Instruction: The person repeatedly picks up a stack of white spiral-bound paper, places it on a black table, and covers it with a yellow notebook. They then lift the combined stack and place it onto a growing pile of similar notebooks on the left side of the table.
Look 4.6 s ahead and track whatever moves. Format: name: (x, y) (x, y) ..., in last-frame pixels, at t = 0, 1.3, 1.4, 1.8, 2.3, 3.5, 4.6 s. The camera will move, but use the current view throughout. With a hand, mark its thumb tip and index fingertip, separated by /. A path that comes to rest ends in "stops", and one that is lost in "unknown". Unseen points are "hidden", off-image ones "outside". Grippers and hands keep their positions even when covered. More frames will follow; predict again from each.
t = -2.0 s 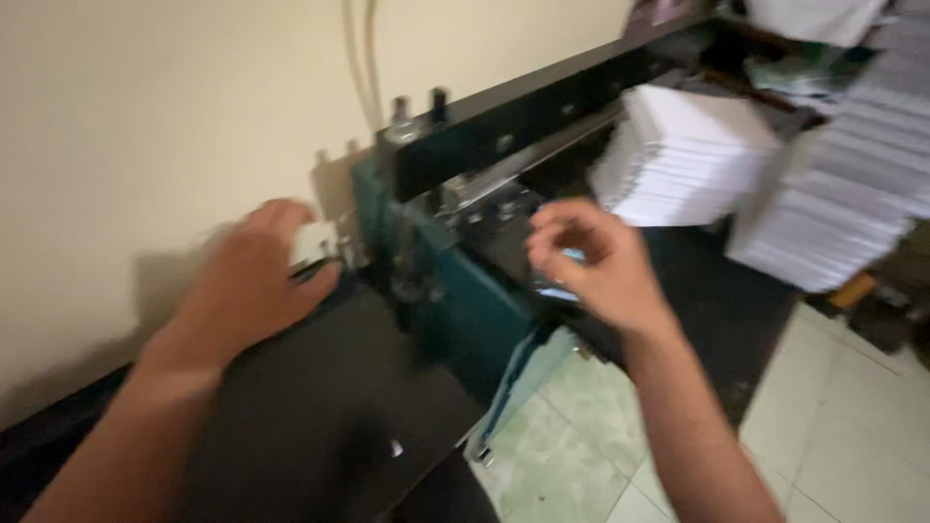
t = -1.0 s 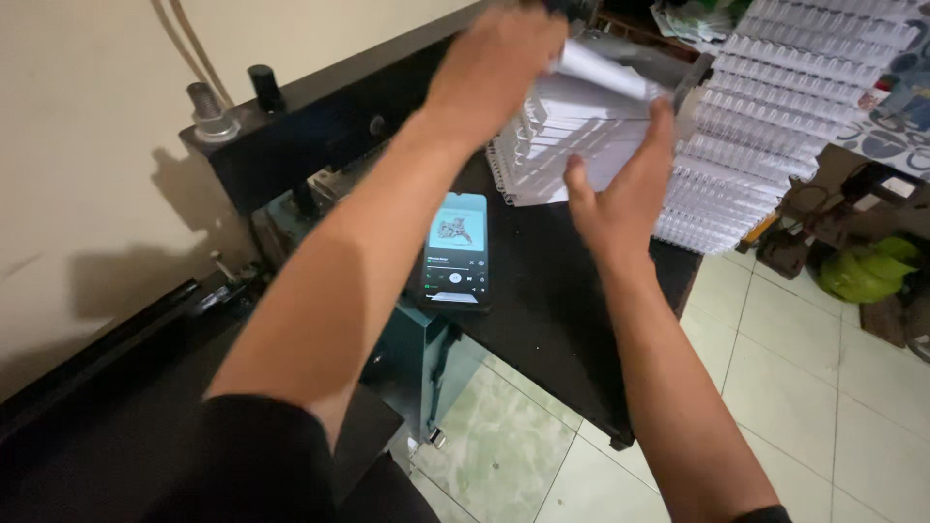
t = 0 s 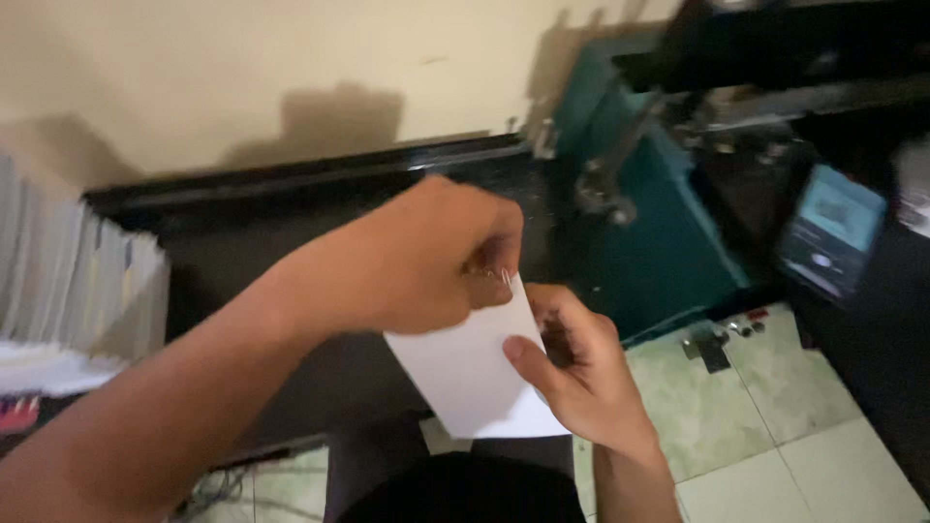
spiral notebook with yellow cover and white pages: (477, 360) (386, 374) (385, 373) (386, 372) (390, 360) (365, 218) (363, 213)
left hand: (498, 293)/(501, 292) (355, 351)/(367, 334) (354, 351)/(365, 328) (357, 356)/(376, 341) (365, 324)/(380, 291) (378, 275)/(373, 248) (387, 280)/(349, 225)
right hand: (515, 346)/(512, 321) (436, 365)/(425, 353) (434, 366)/(423, 354) (440, 366)/(428, 354) (446, 353)/(438, 326) (410, 267)/(402, 244) (404, 275)/(419, 219)

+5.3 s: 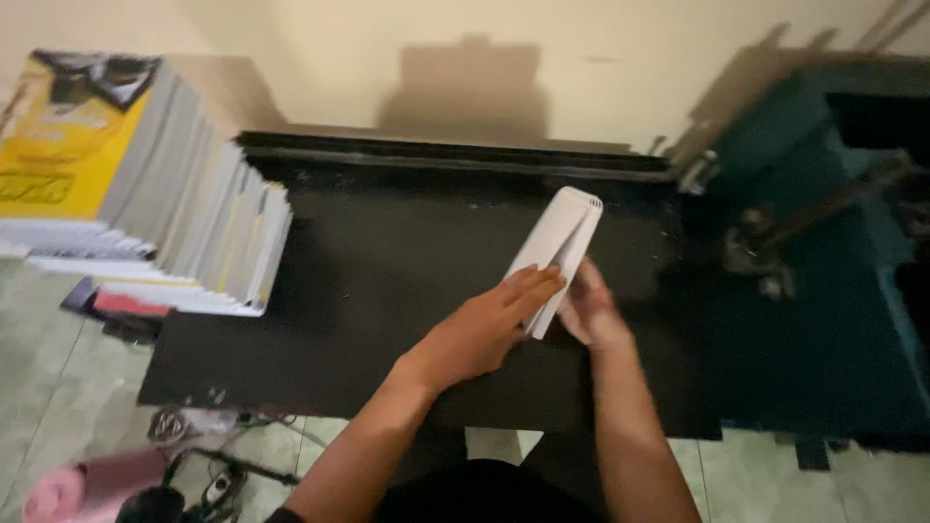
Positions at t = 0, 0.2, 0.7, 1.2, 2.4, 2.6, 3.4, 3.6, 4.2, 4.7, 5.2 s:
spiral notebook with yellow cover and white pages: (554, 257) (582, 261) (581, 266) (580, 276) (524, 248) (523, 268) (523, 334) (516, 349) (485, 368) (450, 426) (123, 65)
left hand: (524, 341)/(564, 285) (535, 353)/(582, 297) (522, 324)/(557, 309) (502, 287)/(513, 294) (536, 268)/(533, 236) (534, 290)/(522, 254) (515, 345)/(506, 319) (513, 365)/(507, 341) (415, 382)/(406, 326) (374, 489)/(406, 420) (196, 109)/(92, 46)
right hand: (597, 296)/(571, 253) (568, 298)/(564, 262) (580, 314)/(554, 252) (579, 312)/(555, 269) (561, 283)/(582, 241) (534, 293)/(544, 257) (552, 336)/(552, 318) (546, 355)/(560, 330) (531, 390)/(542, 362) (524, 371)/(506, 366) (560, 315)/(547, 306)

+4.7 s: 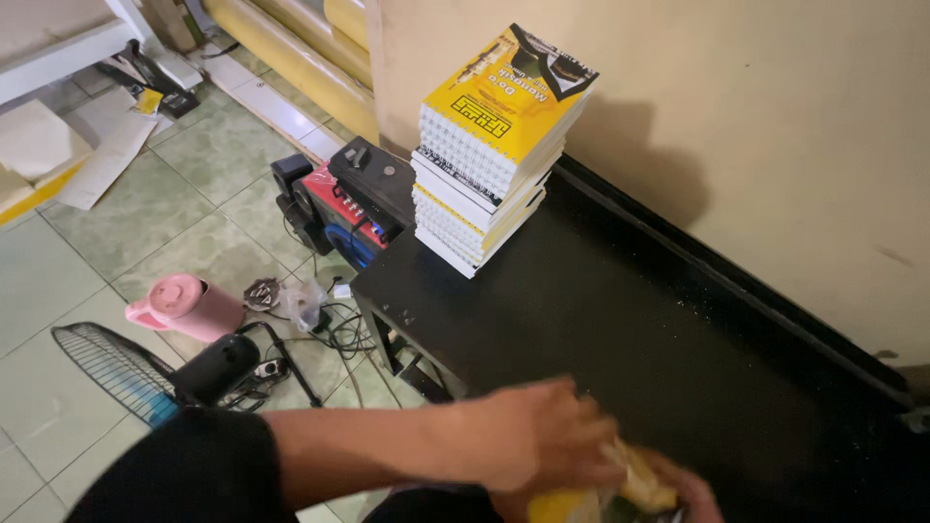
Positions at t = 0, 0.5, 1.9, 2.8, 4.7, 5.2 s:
spiral notebook with yellow cover and white pages: (603, 497) (592, 83) (439, 75) stops
spiral notebook with yellow cover and white pages: hidden hidden hidden outside (527, 381) (551, 353)
left hand: (527, 507)/(607, 474) (627, 141)/(581, 58) (744, 147)/(741, 40) outside (542, 336)/(550, 328) unknown
right hand: (665, 489)/(635, 468) (712, 458)/(693, 439) (667, 455)/(670, 437) outside (541, 378)/(545, 368) (539, 378)/(544, 358)

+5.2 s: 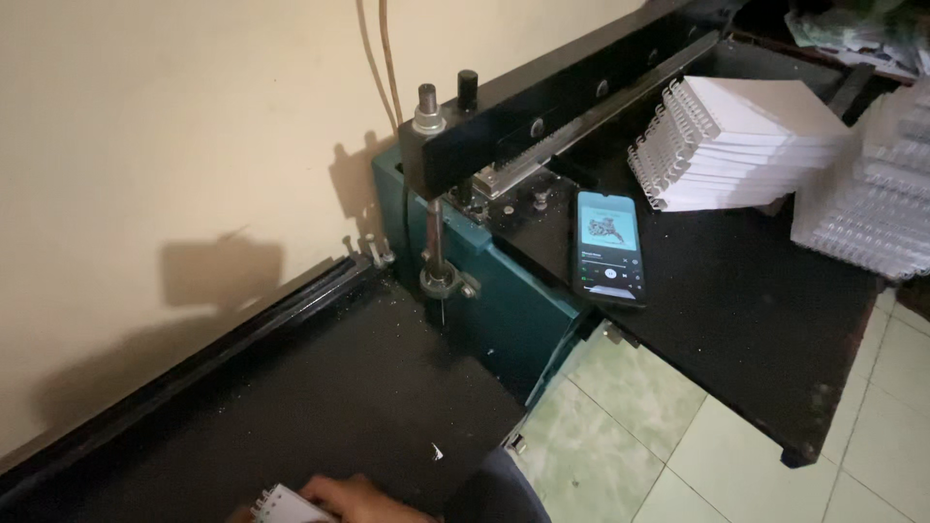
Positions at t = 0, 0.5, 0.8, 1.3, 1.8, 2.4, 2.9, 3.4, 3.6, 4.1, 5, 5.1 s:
spiral notebook with yellow cover and white pages: (291, 511) outside outside outside outside outside outside (293, 483) (273, 478) (266, 437) (249, 412) (247, 412)
right hand: outside/(299, 516) outside/(312, 515) outside/(330, 516) outside/(333, 518) outside outside outside/(321, 522) (322, 487)/(322, 459) (292, 508)/(326, 433) (321, 479)/(297, 446) (304, 447)/(279, 418) (303, 448)/(279, 419)

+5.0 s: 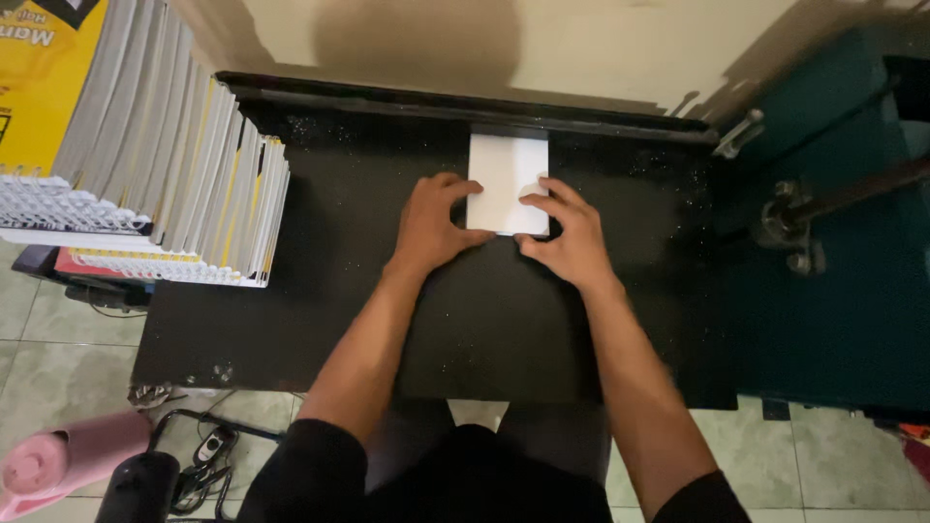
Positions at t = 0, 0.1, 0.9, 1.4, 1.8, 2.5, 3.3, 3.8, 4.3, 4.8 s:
spiral notebook with yellow cover and white pages: (509, 182) (509, 180) (509, 182) (515, 202) (591, 260) (602, 269) (596, 310) (535, 242) (531, 259) (547, 261)
left hand: (490, 244)/(482, 202) (489, 244)/(480, 198) (492, 247)/(471, 185) (502, 279)/(487, 200) (552, 348)/(602, 292) (543, 335)/(566, 315) (599, 313)/(614, 265) (565, 279)/(554, 196) (530, 266)/(512, 208) (546, 272)/(541, 249)
right hand: (521, 246)/(525, 207) (522, 247)/(524, 208) (521, 252)/(544, 193) (544, 249)/(569, 202) (611, 312)/(599, 230) (578, 329)/(585, 240) (614, 370)/(560, 284) (566, 303)/(611, 225) (549, 260)/(574, 213) (548, 263)/(558, 245)

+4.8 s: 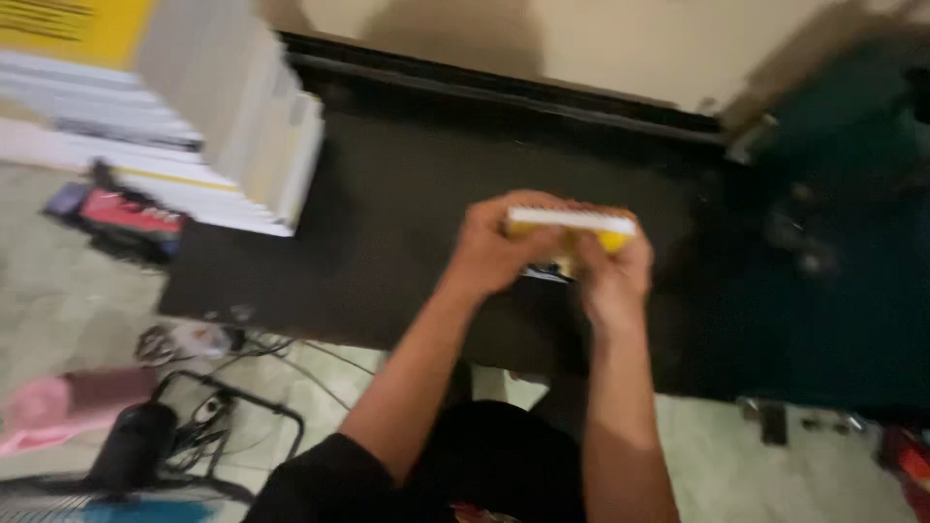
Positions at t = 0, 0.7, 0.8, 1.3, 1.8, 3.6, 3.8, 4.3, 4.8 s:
spiral notebook with yellow cover and white pages: (567, 237) (503, 204) (491, 203) outside outside hidden hidden hidden hidden
spiral notebook with white pages: hidden hidden hidden hidden hidden hidden outside (527, 309) (478, 308)
left hand: (567, 244)/(563, 222) (535, 289)/(480, 239) (519, 282)/(450, 237) outside outside unknown
right hand: (568, 240)/(579, 223) (518, 280)/(532, 249) (495, 281)/(510, 248) (477, 293)/(477, 272) (478, 287)/(477, 274) unknown

